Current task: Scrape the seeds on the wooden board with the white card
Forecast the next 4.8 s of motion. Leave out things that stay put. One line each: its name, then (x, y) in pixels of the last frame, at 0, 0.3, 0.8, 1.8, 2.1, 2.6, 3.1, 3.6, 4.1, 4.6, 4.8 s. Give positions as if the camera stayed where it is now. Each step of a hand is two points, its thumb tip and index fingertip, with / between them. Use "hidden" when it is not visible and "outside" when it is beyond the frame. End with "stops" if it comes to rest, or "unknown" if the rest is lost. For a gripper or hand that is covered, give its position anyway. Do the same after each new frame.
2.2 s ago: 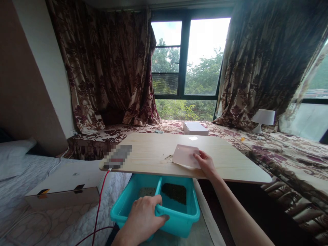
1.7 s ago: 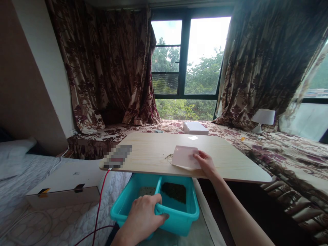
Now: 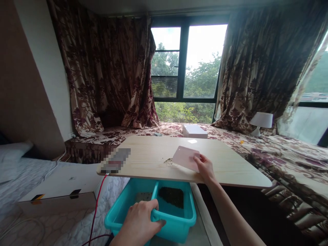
white plastic card: (186, 159) (185, 159) (184, 159) (184, 164) (192, 159) (191, 164) (188, 170) (190, 165) (187, 164) (180, 170) (181, 167)
teal two-compartment plastic tub: (153, 206) (153, 204) (152, 206) (152, 207) (157, 208) (174, 211) (174, 208) stops
left hand: (159, 219)/(156, 216) (159, 218)/(157, 214) (159, 219)/(156, 215) (159, 219)/(156, 216) (164, 222)/(160, 218) (185, 225)/(177, 217) (184, 223)/(178, 216) (183, 225)/(178, 218) (184, 225)/(177, 216) stops
right hand: (194, 156)/(193, 154) (193, 156)/(192, 154) (192, 156)/(190, 154) (192, 159)/(190, 157) (201, 158)/(200, 155) (199, 162)/(197, 158) (197, 167)/(195, 163) (197, 163)/(196, 160) (195, 163)/(194, 160) (188, 166)/(188, 163) (188, 164)/(188, 161)

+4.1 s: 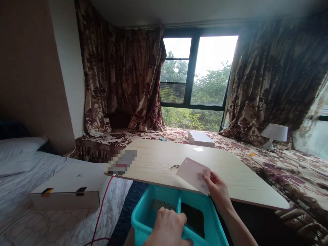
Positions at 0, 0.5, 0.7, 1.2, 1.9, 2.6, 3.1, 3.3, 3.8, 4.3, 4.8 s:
white plastic card: (194, 175) (186, 180) (187, 177) (190, 174) (203, 167) (198, 167) stops
teal two-compartment plastic tub: (178, 218) (178, 219) (178, 218) (176, 217) (165, 221) (165, 222) (163, 221) (163, 222) (162, 221) (159, 218) (159, 216)
left hand: (189, 242)/(182, 230) (189, 244)/(181, 231) (189, 243)/(181, 230) (185, 243)/(179, 231) outside/(168, 237) outside/(168, 239) (168, 244)/(166, 234) (168, 244)/(165, 234) (166, 242)/(165, 235) (164, 238)/(163, 232) (164, 236)/(162, 229)
right hand: (202, 174)/(201, 170) (195, 177)/(194, 173) (195, 174)/(194, 171) (200, 172)/(199, 169) (211, 166)/(210, 163) (208, 166)/(205, 164) stops

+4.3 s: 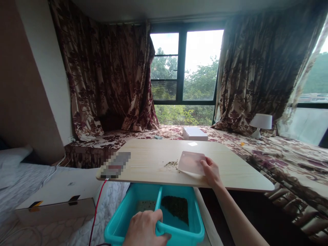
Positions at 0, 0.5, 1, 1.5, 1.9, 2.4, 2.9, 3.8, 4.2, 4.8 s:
white plastic card: (192, 163) (191, 163) (191, 163) (191, 164) (189, 168) (193, 161) (190, 162) (187, 161) (184, 160) (183, 163)
left hand: (162, 232)/(161, 226) (161, 230)/(159, 224) (161, 230)/(159, 224) (161, 227)/(158, 224) (161, 226)/(157, 224) (160, 227)/(157, 223) (159, 226)/(157, 222) (160, 227)/(158, 223) (158, 227)/(156, 223) (157, 225)/(155, 223)
right hand: (201, 159)/(198, 157) (201, 159)/(198, 157) (200, 159)/(198, 157) (200, 160)/(198, 158) (198, 162)/(195, 160) (202, 158)/(200, 156) (198, 158)/(197, 156) (196, 157)/(194, 155) (194, 156)/(192, 155) (192, 158)/(190, 156)

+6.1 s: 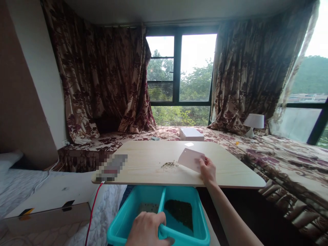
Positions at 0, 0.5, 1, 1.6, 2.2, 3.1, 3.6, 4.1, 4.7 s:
white plastic card: (191, 160) (192, 161) (190, 162) (188, 160) (188, 162) (186, 163) (187, 164) (186, 162) (182, 159)
teal two-compartment plastic tub: (160, 217) (159, 216) (158, 218) (158, 218) (158, 217) (158, 218) (157, 218) (155, 215) (152, 214)
left hand: (165, 237)/(163, 230) (162, 241)/(162, 232) (163, 240)/(162, 233) (163, 239)/(162, 232) (163, 239)/(163, 230) (163, 239)/(162, 232) (162, 239)/(161, 231) (159, 236)/(158, 229) (155, 232)/(155, 226)
right hand: (200, 158)/(199, 156) (201, 159)/(198, 159) (199, 159)/(197, 157) (197, 157)/(196, 156) (197, 158)/(195, 157) (194, 158)/(193, 157) (196, 159)/(194, 157) (194, 158)/(193, 156) (190, 155)/(189, 153)

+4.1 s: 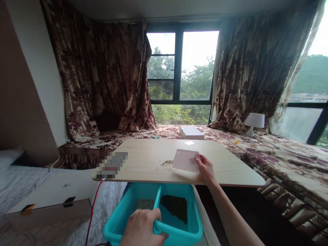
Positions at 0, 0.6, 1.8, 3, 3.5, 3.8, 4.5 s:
white plastic card: (186, 161) (183, 158) (180, 169) (191, 159) (185, 161) (177, 165) (189, 163)
teal two-compartment plastic tub: (155, 213) (152, 212) (148, 212) (163, 213) (168, 214) stops
left hand: (159, 234)/(158, 227) (156, 230)/(155, 224) (153, 225)/(151, 222) (169, 237)/(167, 227) (177, 240)/(172, 230) (178, 241)/(174, 231) (180, 242)/(174, 231)
right hand: (195, 157)/(194, 155) (190, 154)/(189, 152) (188, 162)/(187, 160) (199, 156)/(198, 154) (192, 158)/(191, 155) (184, 161)/(184, 158) (195, 162)/(195, 159)

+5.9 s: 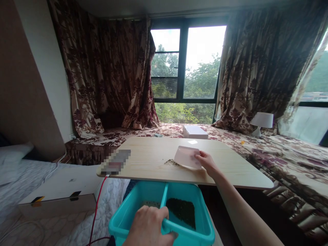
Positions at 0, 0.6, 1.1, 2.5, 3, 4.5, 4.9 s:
white plastic card: (188, 157) (191, 159) (189, 160) (194, 162) (198, 165) (193, 164) (193, 164)
right hand: (195, 155)/(193, 153) (198, 157)/(196, 154) (197, 158)/(195, 155) (202, 158)/(199, 155) (206, 161)/(204, 158) (201, 161)/(199, 158) (201, 161)/(199, 158)

